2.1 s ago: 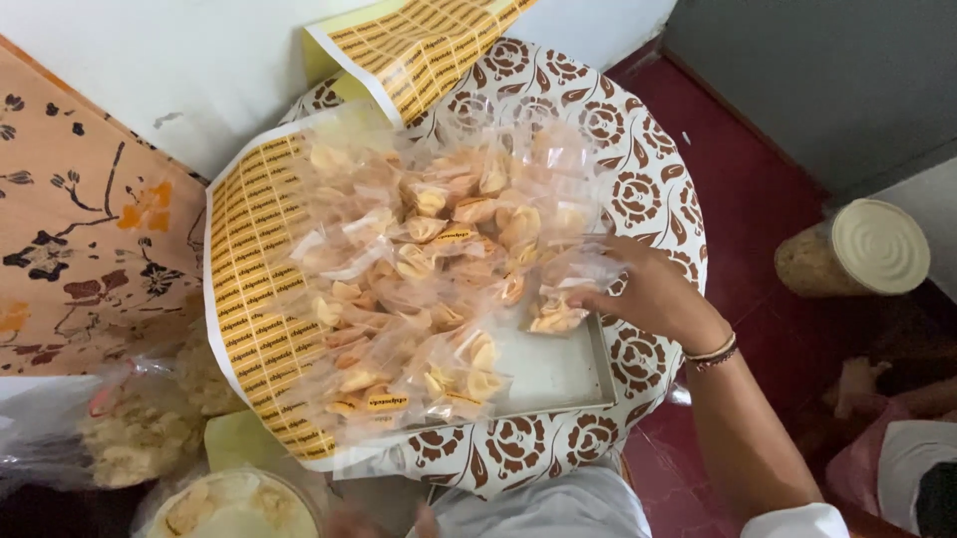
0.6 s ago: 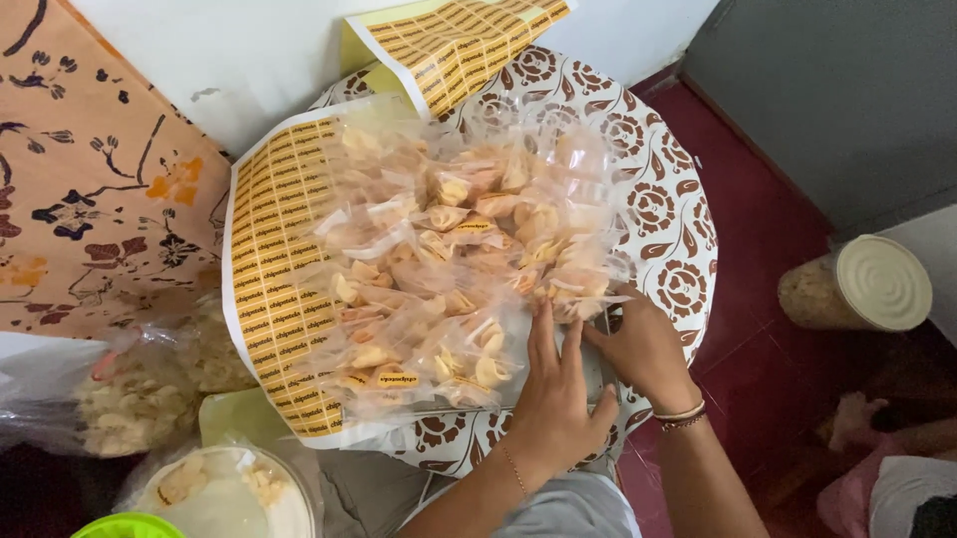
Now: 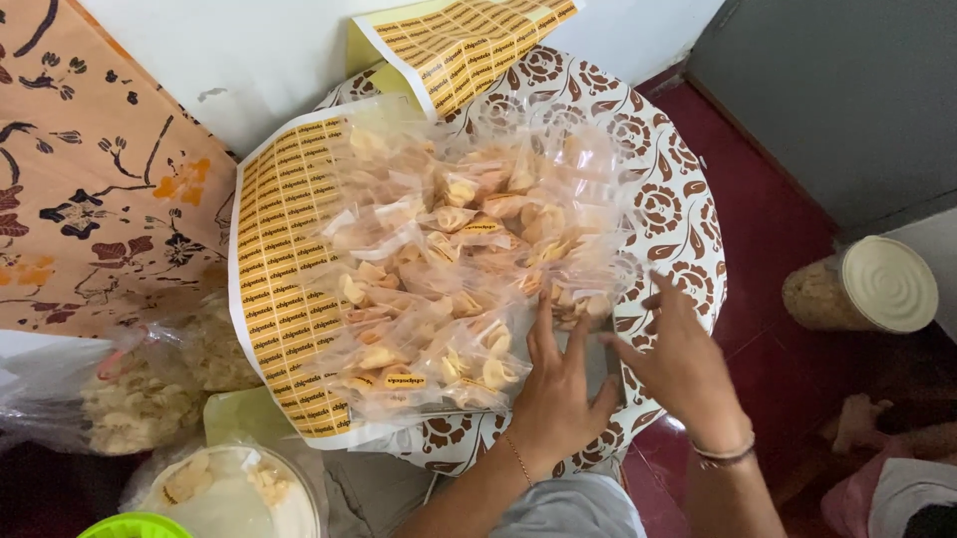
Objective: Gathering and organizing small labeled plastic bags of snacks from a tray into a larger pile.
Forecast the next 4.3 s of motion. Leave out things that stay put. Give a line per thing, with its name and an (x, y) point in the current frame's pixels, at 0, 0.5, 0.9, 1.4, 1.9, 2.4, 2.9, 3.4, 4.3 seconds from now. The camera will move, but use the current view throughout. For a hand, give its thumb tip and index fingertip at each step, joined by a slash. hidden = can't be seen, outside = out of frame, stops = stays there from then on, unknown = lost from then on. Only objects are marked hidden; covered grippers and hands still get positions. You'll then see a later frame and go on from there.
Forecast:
small labeled bag of chips: hidden (574, 251) (590, 263) (619, 309) (636, 321) (602, 330) (592, 333) (603, 330) (598, 321)
left hand: (613, 377)/(592, 317) (613, 377)/(589, 308) (614, 380)/(590, 314) (611, 380)/(596, 313) (586, 383)/(589, 318) (594, 375)/(565, 303) (592, 365)/(557, 296) (592, 371)/(559, 297) (594, 349)/(557, 290)
right hand: (609, 340)/(653, 276) (546, 272)/(551, 257) (601, 254)/(600, 254) (669, 263)/(685, 262) (685, 310)/(675, 299) (620, 363)/(643, 306) (596, 376)/(673, 281) (588, 361)/(605, 311) (598, 345)/(603, 310)

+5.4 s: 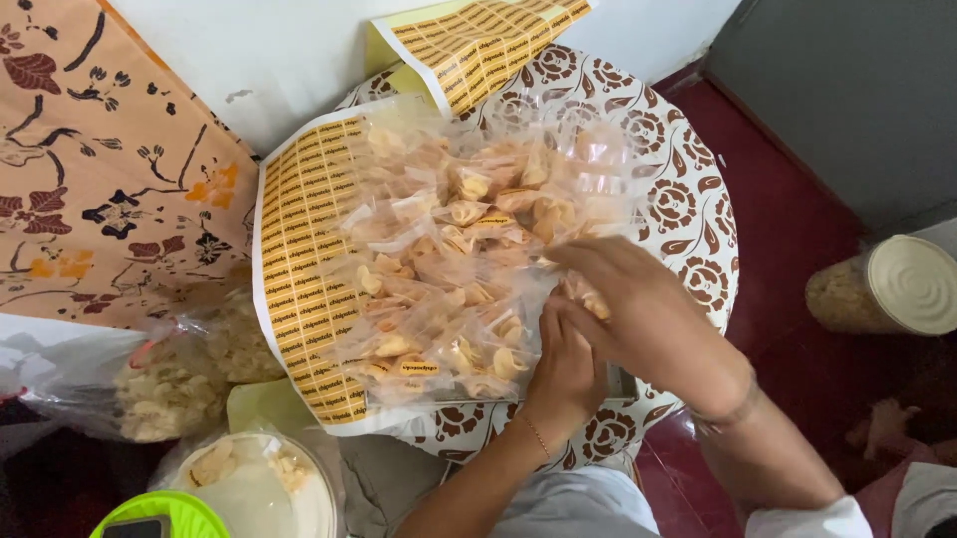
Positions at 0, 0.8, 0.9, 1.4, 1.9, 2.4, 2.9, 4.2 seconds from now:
clear bag of yellow chips: (508, 354) (491, 356) (489, 358) (618, 353) (641, 379) (610, 356) (609, 345) hidden
left hand: (603, 337)/(568, 285) (504, 380)/(489, 339) (532, 361)/(513, 321) (652, 319)/(583, 264) (602, 348)/(560, 271) (578, 339)/(559, 286) (620, 380)/(567, 298) (616, 368)/(582, 304)
right hand: (558, 306)/(550, 256) (509, 371)/(511, 342) (515, 352)/(515, 338) (696, 301)/(673, 276) (668, 337)/(647, 317) (636, 317)/(637, 292) (635, 337)/(640, 320) (515, 317)/(504, 298)

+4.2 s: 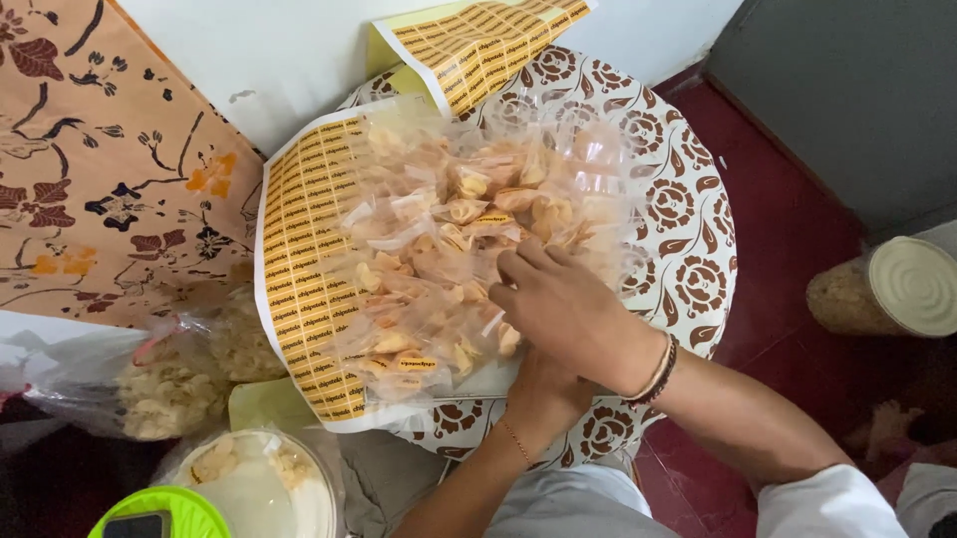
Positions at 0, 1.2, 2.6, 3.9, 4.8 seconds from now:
clear bag of pale chips: (501, 296) (678, 446) (600, 362) (598, 350) (599, 336)
snack bag with yellow label: hidden (684, 466) (632, 354) (700, 372) (613, 362)
left hand: (610, 367)/(577, 304) (608, 372)/(559, 293) (603, 392)/(582, 334) (592, 379)/(571, 315) (594, 386)/(574, 330)
right hand: (511, 316)/(500, 297) (679, 380)/(655, 366) (622, 336)/(638, 321) (721, 355)/(709, 353) (622, 380)/(617, 375)

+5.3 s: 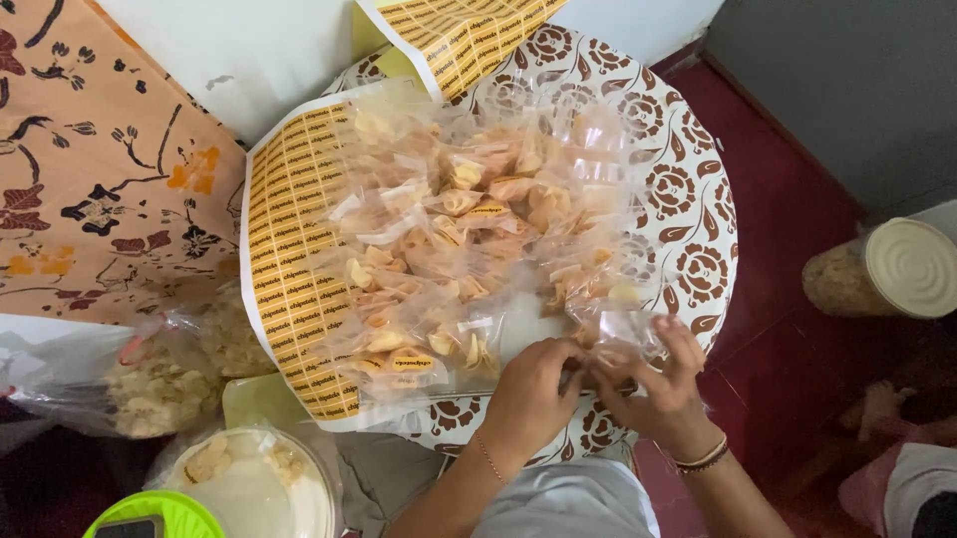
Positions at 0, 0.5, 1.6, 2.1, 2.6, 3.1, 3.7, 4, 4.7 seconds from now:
small labeled snack pouch: (477, 347) (477, 347) (479, 348) (528, 360) (549, 351) stops
small clear snack pouch: hidden hidden hidden (494, 269) (493, 268) (507, 283) (525, 307) (519, 309) (532, 306)
left hand: (581, 376)/(584, 360) (572, 377)/(573, 375) (504, 434)/(503, 414) (551, 416)/(540, 384) (561, 377)/(546, 358) (556, 363)/(533, 332) (563, 359)/(552, 327) (559, 360)/(542, 337) (559, 364)/(549, 338)
right hand: (593, 370)/(624, 352) (608, 387)/(654, 307) (499, 346)/(493, 319) (547, 365)/(559, 368) (484, 305)/(492, 234) (564, 262)/(487, 232) (536, 324)/(521, 281) (530, 316)/(518, 270) (519, 298)/(509, 289)

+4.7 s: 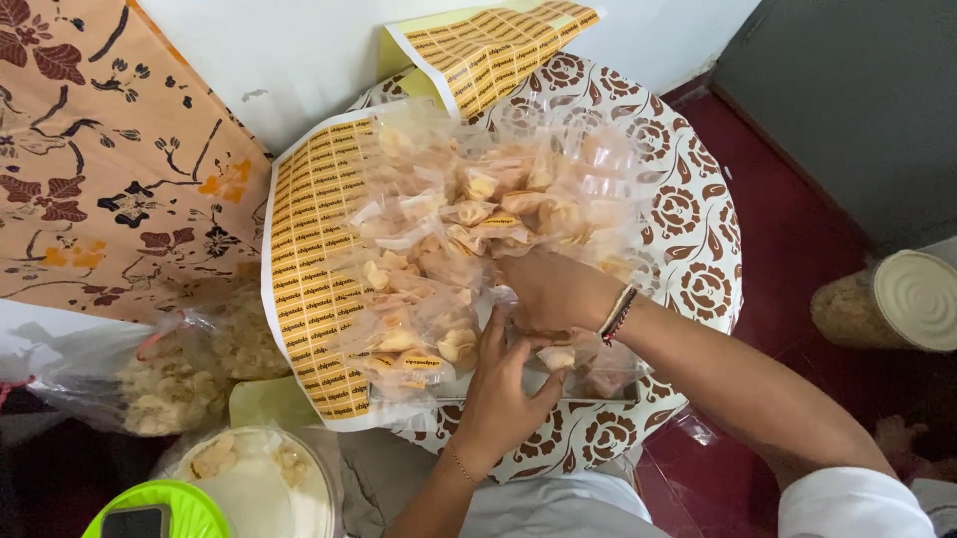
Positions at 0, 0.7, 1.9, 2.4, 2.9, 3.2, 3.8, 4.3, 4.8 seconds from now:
small clear snack pouch: (538, 310) (559, 300) (559, 300) (559, 300) (559, 300) (559, 300) hidden hidden hidden
bunch of clear chip bags: (505, 266) (519, 267) (643, 385) (592, 376) (598, 364) (583, 358) (566, 342) (560, 315) (571, 322)
left hand: (562, 372)/(553, 347) (562, 365)/(547, 351) (554, 330)/(541, 317) (557, 311)/(532, 298) (531, 298)/(546, 312) (588, 388)/(549, 307) (587, 378)/(529, 301) (579, 358)/(533, 301) (604, 372)/(524, 299)
right hand: (526, 307)/(517, 298) (542, 293)/(495, 247) (688, 403)/(621, 329) (602, 389)/(561, 344) (596, 360)/(570, 317) (586, 364)/(577, 314) (571, 384)/(572, 309) (582, 367)/(572, 307) (538, 233)/(542, 207)

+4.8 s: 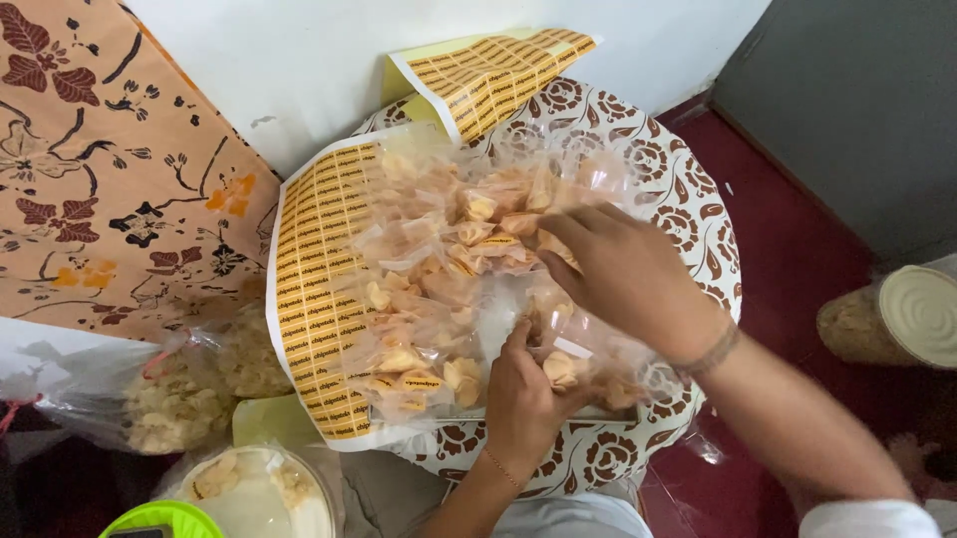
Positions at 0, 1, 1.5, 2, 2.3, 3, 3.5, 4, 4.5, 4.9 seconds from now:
bunch of clear chip bags: (565, 347) (541, 371) (547, 365) (543, 357) (538, 323) stops
pair of clear chip bags: (520, 224) (499, 230) (553, 253) (599, 429) (570, 404) (547, 384) (555, 376) (556, 382) (563, 383) (555, 387)
left hand: (603, 393)/(523, 319) (602, 399)/(532, 326) (558, 403)/(529, 327) (562, 395)/(521, 326) (564, 378)/(525, 340) (575, 453)/(527, 338) (584, 413)/(546, 350) (575, 414)/(536, 364) (577, 421)/(540, 383) (583, 422)/(533, 374)
right hand: (535, 255)/(539, 230) (548, 205)/(536, 224) (612, 198)/(574, 182) (618, 356)/(573, 350) (587, 362)/(565, 345) (561, 353)/(546, 338) (570, 404)/(538, 339) (581, 391)/(531, 347) (596, 360)/(577, 355) (578, 384)/(583, 388)

